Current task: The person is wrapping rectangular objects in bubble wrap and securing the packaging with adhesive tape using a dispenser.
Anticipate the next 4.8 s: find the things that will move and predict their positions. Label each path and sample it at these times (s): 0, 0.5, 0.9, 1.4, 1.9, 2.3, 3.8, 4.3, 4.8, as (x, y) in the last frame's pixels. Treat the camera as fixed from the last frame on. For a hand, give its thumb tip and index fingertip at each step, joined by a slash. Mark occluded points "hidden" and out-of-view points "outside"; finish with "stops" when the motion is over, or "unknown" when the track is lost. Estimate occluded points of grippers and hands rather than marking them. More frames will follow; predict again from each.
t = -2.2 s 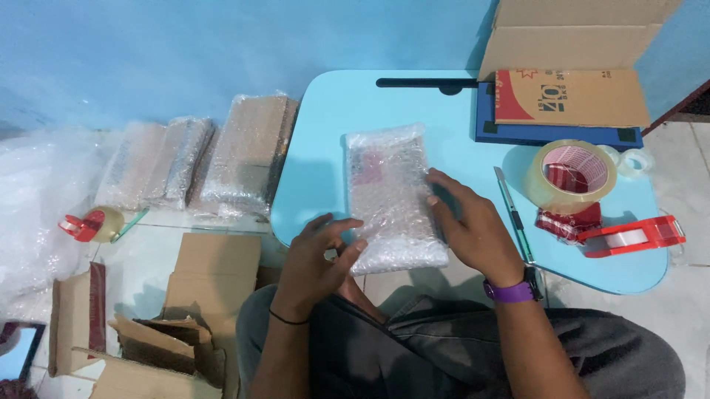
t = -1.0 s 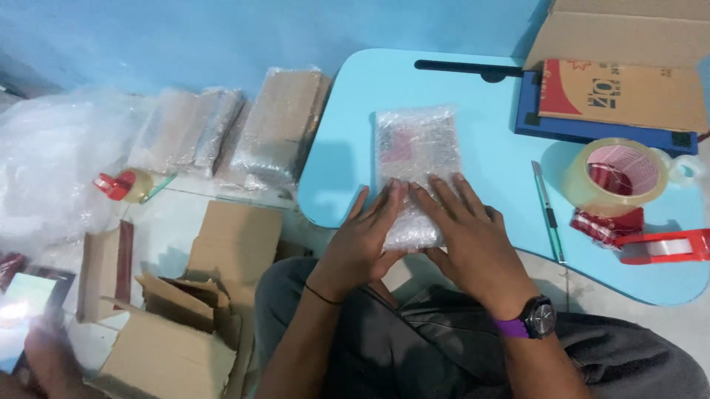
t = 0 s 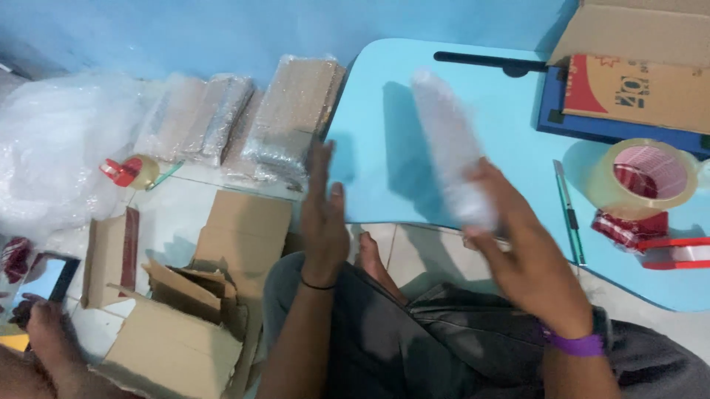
bubble-wrapped red and white package: (453, 152) (451, 186) (445, 190) (439, 182) (442, 168) (439, 171) (452, 169) (451, 198) (452, 177)
left hand: (338, 187)/(321, 146) (372, 189)/(351, 155) (399, 185)/(383, 131) (424, 177)/(401, 134) (426, 164)/(402, 124) (429, 166)/(417, 126) (428, 164)/(416, 129) (467, 198)/(448, 150) (488, 170)/(461, 142)
right hand: (467, 231)/(471, 167) (556, 182)/(517, 176) (512, 175)/(534, 139) (467, 180)/(485, 148) (473, 168)/(486, 137) (457, 165)/(471, 129) unknown

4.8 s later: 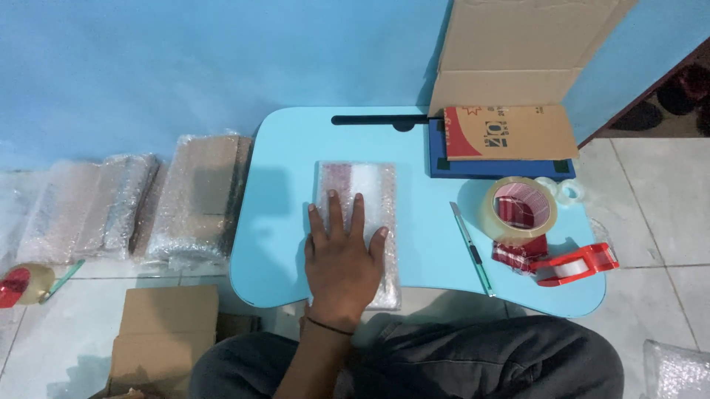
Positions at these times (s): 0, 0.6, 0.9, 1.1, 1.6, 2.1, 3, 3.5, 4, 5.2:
bubble-wrapped red and white package: (357, 233) (354, 239) (361, 252) (359, 287) (332, 253) (353, 224) (349, 228) stops
red tape dispenser: (575, 266) (575, 266) (575, 266) (575, 266) (575, 266) (575, 266) (575, 266) (539, 278) (535, 279) (533, 275)
left hand: (383, 225)/(359, 199) (334, 319)/(321, 284) (330, 341)/(330, 309) (336, 358)/(316, 322) (282, 282)/(252, 239) (300, 283)/(264, 240) (444, 311)/(449, 279) (532, 296)/(545, 259) (532, 293)/(551, 264) (526, 289)/(537, 259)
right hand: (433, 366)/(430, 358) (394, 324)/(401, 296) (411, 328)/(413, 308) (422, 344)/(434, 292) (378, 189)/(368, 205) (272, 209)/(287, 202) (646, 283)/(651, 274) (587, 271)/(573, 257) (573, 278)/(556, 271) (576, 280)/(571, 296)

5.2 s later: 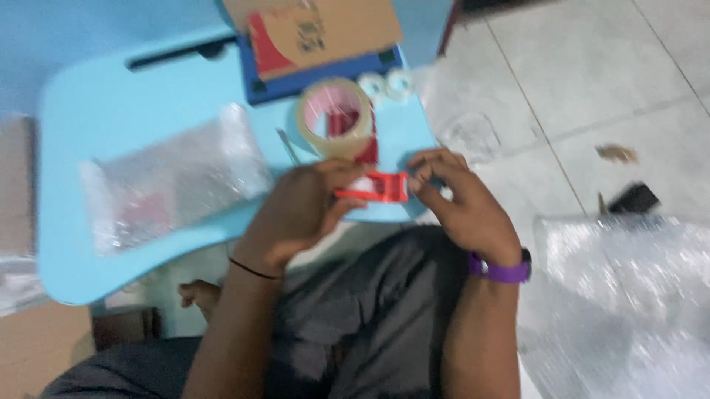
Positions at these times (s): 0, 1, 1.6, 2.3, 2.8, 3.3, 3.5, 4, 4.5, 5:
bubble-wrapped red and white package: (175, 182) (175, 182) (175, 182) (175, 182) (179, 203) (159, 195) (165, 193) (172, 192) (178, 189) (195, 182)
left hand: (362, 202)/(373, 168) (378, 273)/(377, 238) (210, 322)/(208, 317) (74, 309)/(90, 293) (94, 199)/(108, 180) (100, 229)/(112, 218) (118, 231)/(131, 223) (116, 234)/(132, 226) (82, 220)/(128, 224) (115, 241)/(122, 222)
right hand: (414, 180)/(415, 197) (473, 236)/(406, 239) (267, 274)/(280, 271) (157, 256)/(163, 252) (183, 175)/(179, 187) (120, 133)/(139, 166) (83, 172)/(113, 194) (90, 217)/(120, 225) (106, 228)/(138, 223) (143, 217)/(159, 205)

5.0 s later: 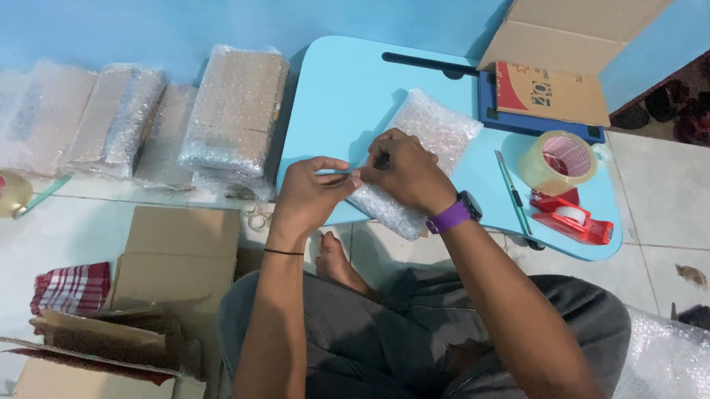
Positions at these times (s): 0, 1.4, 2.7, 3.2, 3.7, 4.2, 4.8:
bubble-wrapped red and white package: (414, 163) (410, 145) stops
red tape dispenser: (572, 222) (572, 222) (559, 231) (554, 231) (553, 230) (541, 227) (548, 230)
left hand: (356, 184)/(349, 171) (392, 211)/(389, 165) (562, 242)/(585, 210) (567, 242)/(580, 222) (570, 243)/(582, 226) (564, 241)/(574, 226) (597, 261)/(600, 228)
right hand: (365, 173)/(374, 168) (542, 240)/(532, 227) (589, 226)/(573, 229) (622, 242)/(605, 254) (592, 239)/(583, 253) (580, 238)/(571, 248) (652, 274)/(623, 276)

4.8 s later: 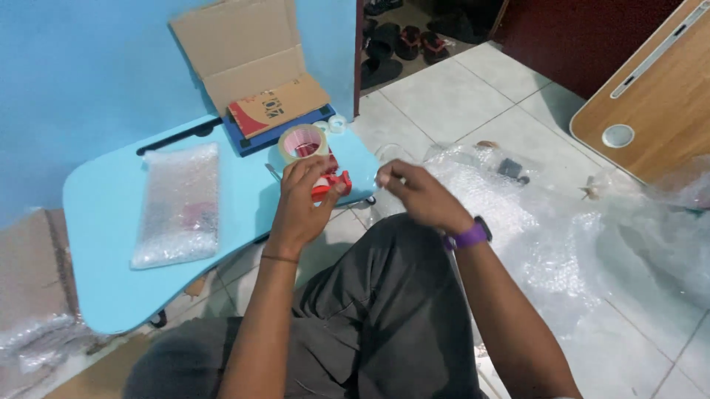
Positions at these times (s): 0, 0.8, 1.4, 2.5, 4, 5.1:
bubble-wrapped red and white package: (179, 206) (179, 206) (184, 193) (180, 190) (177, 186) (172, 187)
left hand: (346, 190)/(338, 165) (250, 256)/(255, 261) (221, 237)/(192, 222) (216, 235)/(199, 233) (206, 237)/(203, 232) (208, 235)/(205, 229)
right hand: (381, 173)/(377, 185) (278, 245)/(275, 240) (245, 205)/(244, 208) (228, 219)/(231, 224) (214, 220)/(223, 210) (215, 213)/(218, 214)

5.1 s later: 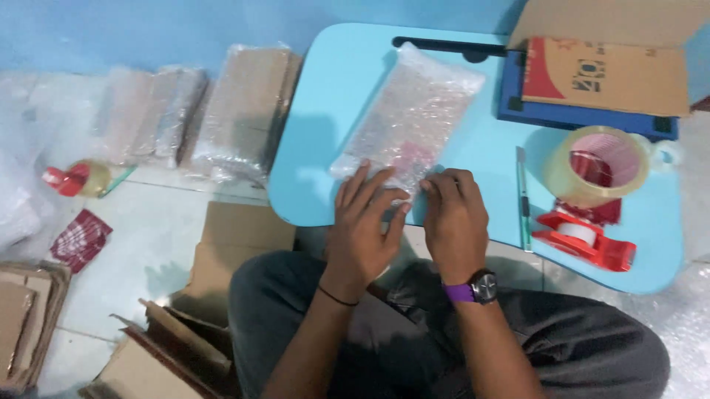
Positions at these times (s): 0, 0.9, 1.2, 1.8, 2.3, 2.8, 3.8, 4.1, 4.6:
bubble-wrapped red and white package: (409, 124) (418, 129) (411, 133) (379, 167) (390, 172) (381, 197) (407, 225) (403, 235) (397, 191)
left hand: (409, 205)/(410, 196) (354, 197)/(355, 151) (348, 201)/(350, 153) (333, 247)/(363, 214) (310, 236)/(327, 202) (393, 264)/(416, 214) (312, 208)/(334, 224) (310, 219)/(326, 251) (335, 165)/(314, 139)
right hand: (430, 182)/(430, 183) (394, 234)/(398, 194) (383, 231)/(384, 182) (449, 245)/(422, 202) (439, 249)/(423, 210) (440, 256)/(428, 225) (473, 229)/(472, 226) (478, 230)/(469, 228) (459, 167)/(498, 139)

